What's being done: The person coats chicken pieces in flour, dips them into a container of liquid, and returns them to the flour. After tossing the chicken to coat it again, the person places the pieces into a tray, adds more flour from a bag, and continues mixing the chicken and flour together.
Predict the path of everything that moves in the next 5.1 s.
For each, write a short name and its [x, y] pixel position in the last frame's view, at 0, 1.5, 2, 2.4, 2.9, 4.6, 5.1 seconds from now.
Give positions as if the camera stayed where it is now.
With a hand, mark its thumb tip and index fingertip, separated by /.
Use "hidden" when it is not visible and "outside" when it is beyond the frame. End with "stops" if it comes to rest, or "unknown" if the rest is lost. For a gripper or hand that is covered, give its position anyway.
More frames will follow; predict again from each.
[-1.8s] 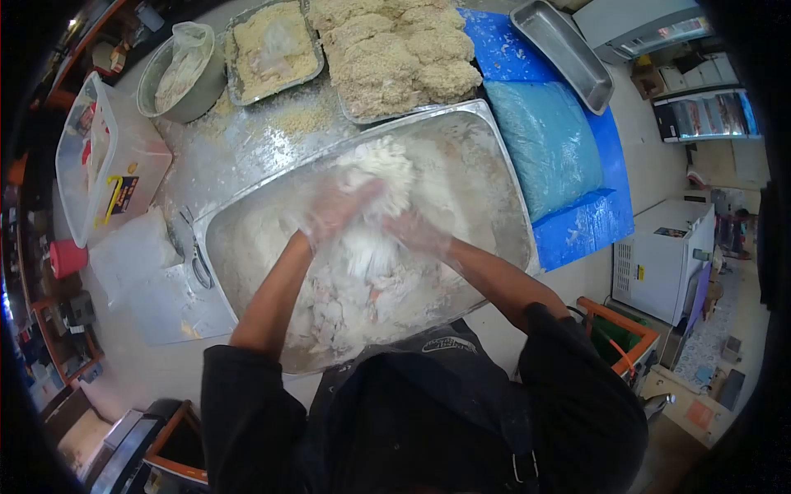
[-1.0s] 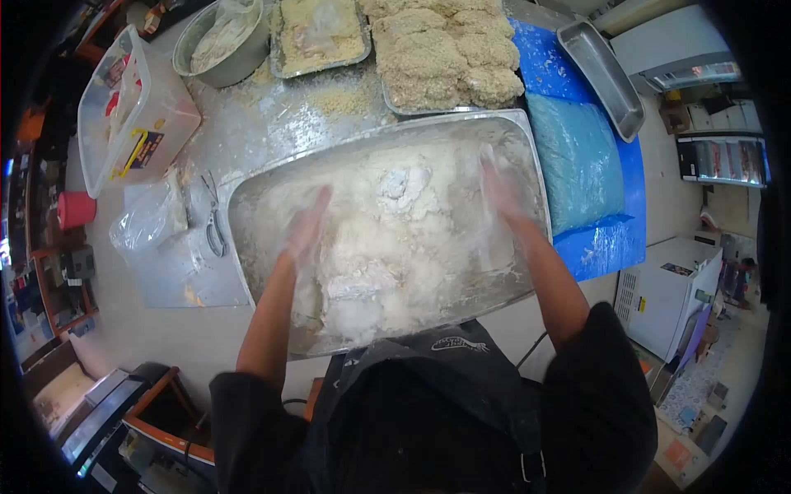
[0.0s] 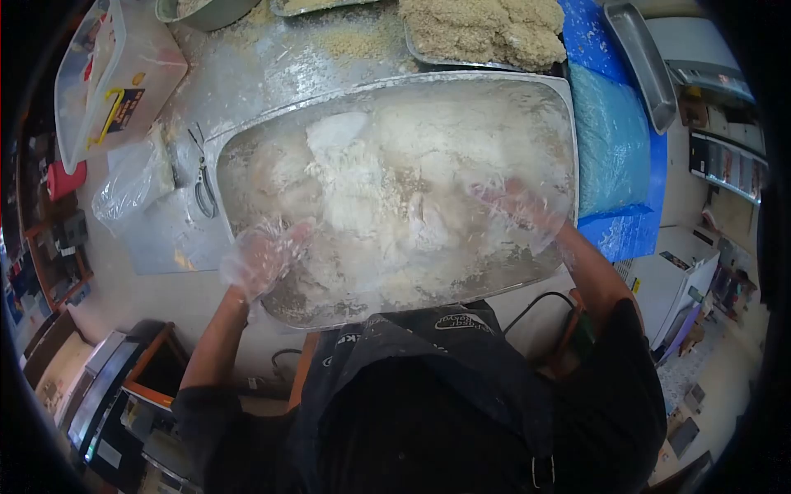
pile of floured chicken pieces: [377, 204] [391, 216] [388, 204] [402, 209] [385, 195] [392, 194] [386, 213]
left hand: [308, 240]/[303, 232] [357, 226]/[381, 234] [372, 149]/[363, 148] [348, 217]/[323, 203] [315, 229]/[303, 208] [336, 134]/[337, 144] [339, 147]/[345, 159]
right hand: [493, 198]/[460, 192] [412, 234]/[389, 220] [392, 170]/[372, 157] [474, 219]/[462, 200] [488, 189]/[476, 174] [463, 117]/[437, 118] [409, 181]/[390, 169]

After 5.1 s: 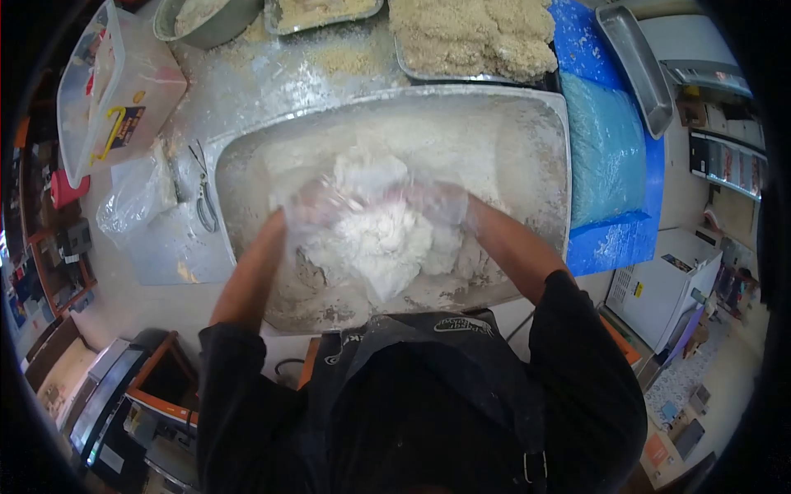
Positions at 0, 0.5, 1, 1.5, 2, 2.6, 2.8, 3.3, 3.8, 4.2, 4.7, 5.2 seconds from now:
pile of floured chicken pieces: [381, 228] [381, 218] [381, 204] [393, 201] [393, 204] [389, 220] [383, 211] [386, 210] [386, 209] [386, 210] [383, 181] [385, 198]
left hand: [333, 165]/[340, 176] [340, 219]/[381, 246] [338, 244]/[322, 240] [328, 194]/[321, 208] [361, 182]/[342, 172] [347, 213]/[349, 201] [333, 188]/[323, 176] [371, 210]/[368, 179] [343, 256]/[314, 234] [336, 247]/[359, 222] [397, 264]/[392, 246] [347, 152]/[322, 153]
right hand: [403, 196]/[384, 185] [439, 214]/[414, 209] [479, 243]/[463, 223] [502, 189]/[484, 164] [433, 176]/[416, 147] [441, 178]/[405, 166] [423, 145]/[444, 130] [395, 201]/[391, 160] [455, 238]/[443, 225] [410, 231]/[419, 207] [415, 276]/[419, 259] [435, 149]/[449, 140]

